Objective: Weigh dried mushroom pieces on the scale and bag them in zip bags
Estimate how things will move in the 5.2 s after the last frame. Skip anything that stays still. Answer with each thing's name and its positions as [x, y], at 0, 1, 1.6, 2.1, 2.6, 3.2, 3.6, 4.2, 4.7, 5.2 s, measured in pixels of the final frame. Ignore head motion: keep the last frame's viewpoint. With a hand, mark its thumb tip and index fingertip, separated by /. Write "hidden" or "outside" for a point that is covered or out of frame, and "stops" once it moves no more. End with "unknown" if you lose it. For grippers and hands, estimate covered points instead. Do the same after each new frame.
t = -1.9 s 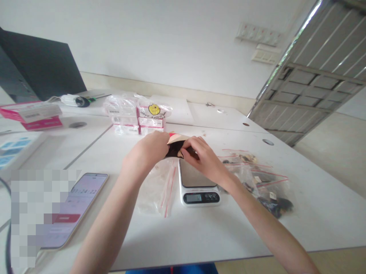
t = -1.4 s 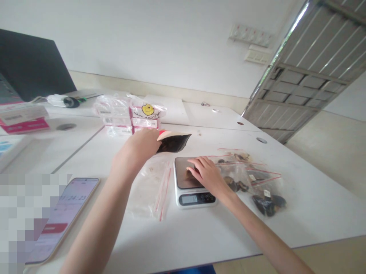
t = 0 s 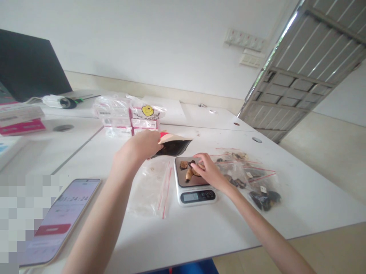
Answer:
brown kraft paper pouch: [170, 145] [166, 146] [169, 144] [169, 146] [173, 145] [177, 144] [180, 142] [181, 140] [181, 141] [175, 137]
left hand: [159, 146]/[157, 153] [164, 154]/[169, 158] [158, 152]/[161, 155] [161, 153]/[161, 161] unknown

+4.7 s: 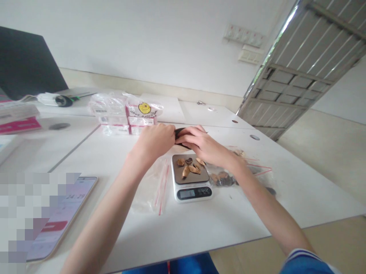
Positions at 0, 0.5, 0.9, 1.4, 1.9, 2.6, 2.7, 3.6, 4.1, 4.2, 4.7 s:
left hand: [169, 133]/[168, 137] [162, 125]/[162, 127] stops
right hand: [185, 141]/[174, 146] [196, 168]/[190, 169] [192, 164]/[186, 161] [201, 154]/[194, 151] [204, 168]/[208, 163] [218, 172]/[213, 166] [220, 173]/[215, 167] [207, 170]/[203, 165] [207, 171]/[205, 168] [207, 171]/[205, 167] [208, 172]/[201, 161]

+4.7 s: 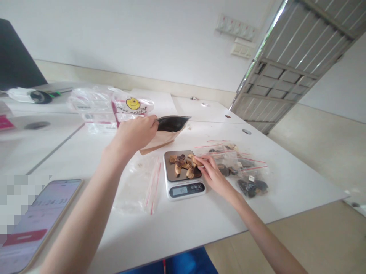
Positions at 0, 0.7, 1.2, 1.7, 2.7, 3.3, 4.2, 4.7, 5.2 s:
brown kraft paper pouch: [164, 132] [165, 133] [165, 134] [164, 133] [164, 133] [165, 133] [175, 141] [173, 142] [159, 129]
left hand: [151, 124]/[152, 126] [151, 124]/[152, 126] [151, 124]/[152, 127] [151, 125]/[152, 127] [150, 125]/[151, 128] [149, 125]/[151, 128] [153, 143]/[155, 154] [153, 138]/[160, 140] [142, 117]/[144, 117]
right hand: [200, 168]/[193, 157] [201, 170]/[196, 160] [200, 164]/[198, 150] [177, 171]/[166, 170] [192, 171]/[188, 172] [199, 156]/[192, 155] unknown

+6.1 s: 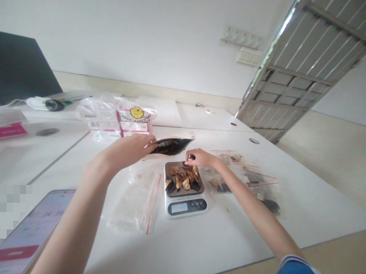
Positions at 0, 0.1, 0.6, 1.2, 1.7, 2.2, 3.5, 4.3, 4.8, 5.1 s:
brown kraft paper pouch: [166, 147] [167, 148] [172, 153] [160, 136] [157, 135] stops
clear zip bag with red seal: [135, 202] [135, 202] [135, 202] [135, 202] [135, 202] [140, 199] [145, 195] [153, 189] [157, 191] [156, 193]
left hand: [145, 146]/[155, 150] [147, 146]/[155, 150] [159, 152]/[157, 160] [152, 116]/[146, 109] unknown
right hand: [189, 162]/[188, 161] [192, 158]/[192, 158] [183, 159]/[180, 161] [203, 157]/[199, 158] [206, 164]/[201, 166] [212, 162]/[207, 163] [182, 183]/[187, 168] [188, 180]/[184, 176] [190, 179]/[187, 171] [191, 178]/[191, 172]

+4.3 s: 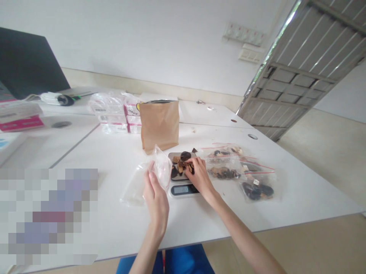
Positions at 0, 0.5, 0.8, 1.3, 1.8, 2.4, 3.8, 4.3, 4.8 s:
clear zip bag with red seal: [160, 170] [162, 172] [162, 173] [160, 174] [159, 175] [157, 172] [157, 175] [157, 176] [149, 178]
batch of dried mushroom pieces: [184, 164] [184, 163] [185, 164] [185, 161] [164, 165] [176, 167] [160, 166] [156, 169] [151, 176]
left hand: [151, 172]/[152, 162] [153, 176]/[153, 164] [151, 177]/[152, 165] [151, 178]/[153, 165] [152, 179]/[153, 165] [149, 179]/[148, 165] [149, 179]/[150, 166] [151, 178]/[148, 165] [132, 181]/[139, 168]
right hand: [189, 168]/[186, 164] [191, 167]/[188, 161] [192, 166]/[191, 161] [192, 156]/[195, 152] [162, 167]/[157, 158] [172, 153]/[170, 147] [156, 139]/[157, 161] [155, 145]/[147, 152] [188, 169]/[183, 165]

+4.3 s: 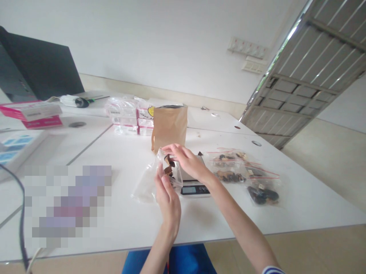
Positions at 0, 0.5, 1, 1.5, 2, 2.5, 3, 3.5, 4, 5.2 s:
clear zip bag with red seal: [170, 173] [163, 174] [180, 175] [177, 177] [188, 187] [201, 198] [199, 196] [194, 199] [189, 201] [189, 202]
batch of dried mushroom pieces: [169, 167] [164, 174] [178, 175] [179, 183] [188, 194] [200, 203] [199, 198] [194, 201] [189, 203] [189, 206]
left hand: [164, 175]/[160, 164] [148, 177]/[152, 166] [169, 181]/[168, 167] [164, 189]/[168, 169] [166, 173]/[168, 177] [160, 179]/[172, 181] [178, 179]/[180, 180] [171, 181]/[174, 184] [172, 183]/[170, 186] [176, 188]/[176, 187]
right hand: [171, 144]/[162, 151] [195, 171]/[191, 167] [186, 151]/[181, 152] [186, 186]/[185, 175] [212, 175]/[201, 175] [229, 177]/[219, 183] [230, 182]/[217, 190] [223, 181]/[208, 186] [207, 184]/[204, 185] [202, 188]/[198, 189]

